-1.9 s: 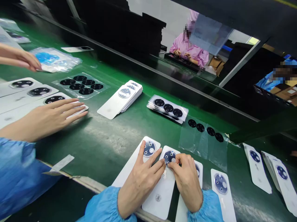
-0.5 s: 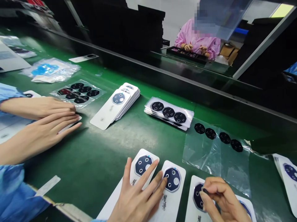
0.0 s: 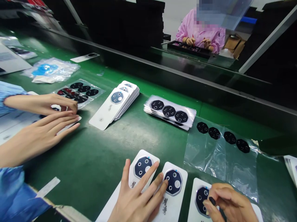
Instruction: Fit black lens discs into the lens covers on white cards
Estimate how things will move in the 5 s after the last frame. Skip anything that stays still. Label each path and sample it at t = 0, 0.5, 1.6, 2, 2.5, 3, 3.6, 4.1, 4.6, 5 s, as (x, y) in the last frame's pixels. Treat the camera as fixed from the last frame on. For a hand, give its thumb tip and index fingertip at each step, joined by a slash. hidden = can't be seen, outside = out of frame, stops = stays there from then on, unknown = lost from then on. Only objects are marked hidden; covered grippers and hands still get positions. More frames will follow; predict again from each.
small black adhesive piece: hidden hidden hidden (170, 185) hidden hidden (247, 217) (243, 219) (242, 211) (211, 208)
left hand: (163, 190)/(169, 184) (162, 194)/(170, 187) (159, 195)/(169, 189) (158, 193)/(167, 187) (158, 192)/(167, 187) (157, 193)/(168, 189) (179, 220)/(182, 203) outside/(208, 219) outside/(209, 215) outside/(209, 216)

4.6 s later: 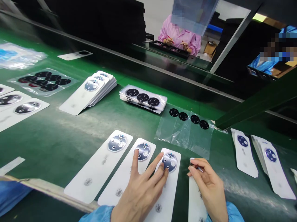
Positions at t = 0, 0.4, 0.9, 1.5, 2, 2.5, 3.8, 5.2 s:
small black adhesive piece: (192, 164) (169, 165) (167, 164) (169, 167) (179, 163) (189, 158) (168, 166) (167, 161)
right hand: (192, 169)/(190, 165) (174, 169)/(170, 171) (174, 164)/(170, 168) (178, 167)/(172, 171) (183, 154)/(182, 158) (192, 156)/(190, 167) (174, 169)/(168, 173) (173, 164)/(169, 166)

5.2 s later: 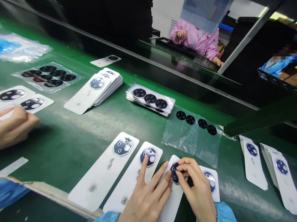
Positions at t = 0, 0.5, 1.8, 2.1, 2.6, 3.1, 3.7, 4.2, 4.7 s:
small black adhesive piece: (175, 168) (173, 167) (222, 180) (215, 185) (210, 180) (210, 185) (206, 179) (205, 178) (245, 177)
left hand: (169, 188)/(173, 183) (170, 189)/(172, 184) (202, 209)/(203, 198) (207, 213)/(209, 200) (208, 220)/(207, 204) (207, 217)/(205, 202) (207, 217)/(205, 203) (207, 213)/(204, 202) (204, 214)/(205, 199)
right hand: (181, 172)/(178, 174) (178, 164)/(175, 171) (225, 186)/(224, 182) (222, 190)/(218, 191) (217, 185)/(214, 188) (220, 192)/(210, 193) (211, 180)/(207, 183) (213, 181)/(206, 183) (251, 177)/(243, 179)

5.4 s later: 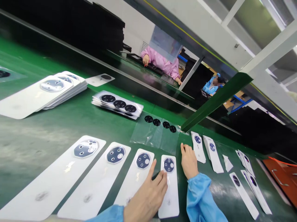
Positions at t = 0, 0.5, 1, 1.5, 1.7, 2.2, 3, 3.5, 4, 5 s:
blue protective lens film: (169, 165) (169, 165) (169, 165) (169, 165) (169, 165) (169, 165) (169, 165) (169, 165) (171, 178) hidden
left hand: (165, 189)/(166, 181) (170, 199)/(167, 181) unknown
right hand: (186, 153)/(178, 143) (176, 159)/(173, 157) (174, 155)/(172, 158) (175, 165)/(169, 163) (175, 165)/(168, 162) (175, 164)/(168, 162) (171, 158)/(172, 160) (173, 160)/(171, 164) (181, 175)/(180, 179) (153, 149)/(148, 152)

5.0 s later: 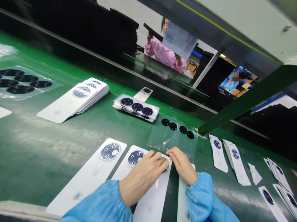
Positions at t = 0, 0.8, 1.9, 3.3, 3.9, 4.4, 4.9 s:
blue protective lens film: (164, 167) (164, 167) (162, 167) hidden hidden outside outside
left hand: (156, 166)/(162, 170) (153, 203)/(161, 193) (156, 203)/(159, 195) (119, 174)/(131, 170) (124, 164)/(137, 164) (142, 158)/(141, 151) (139, 158)/(141, 153)
right hand: (171, 154)/(166, 157) (165, 158)/(164, 162) (165, 157)/(165, 161) (143, 145)/(141, 152) (165, 153)/(163, 159) outside outside

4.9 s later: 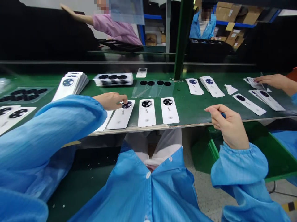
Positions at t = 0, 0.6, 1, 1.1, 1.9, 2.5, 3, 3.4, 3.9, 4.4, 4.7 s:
blue protective lens film: (126, 104) (126, 104) (126, 104) (126, 104) (120, 106) (122, 106) (125, 107) (117, 107) (110, 100) hidden hidden
left hand: (122, 102)/(125, 102) (116, 104)/(124, 103) (109, 114)/(118, 112) (110, 115)/(119, 113) (111, 116)/(121, 117) (112, 116)/(121, 116) (111, 117)/(120, 115) (109, 116)/(120, 114) (113, 115)/(119, 116) (83, 106)/(94, 104) (88, 107)/(98, 107)
right hand: (210, 108)/(206, 112) (164, 99)/(161, 103) (130, 104)/(127, 102) (128, 104)/(126, 102) (123, 105)/(122, 108) (126, 100)/(125, 101) (127, 101)/(126, 102) (120, 106)/(120, 109) (105, 94)/(109, 99) (106, 102)/(106, 107) (112, 119)/(106, 118)

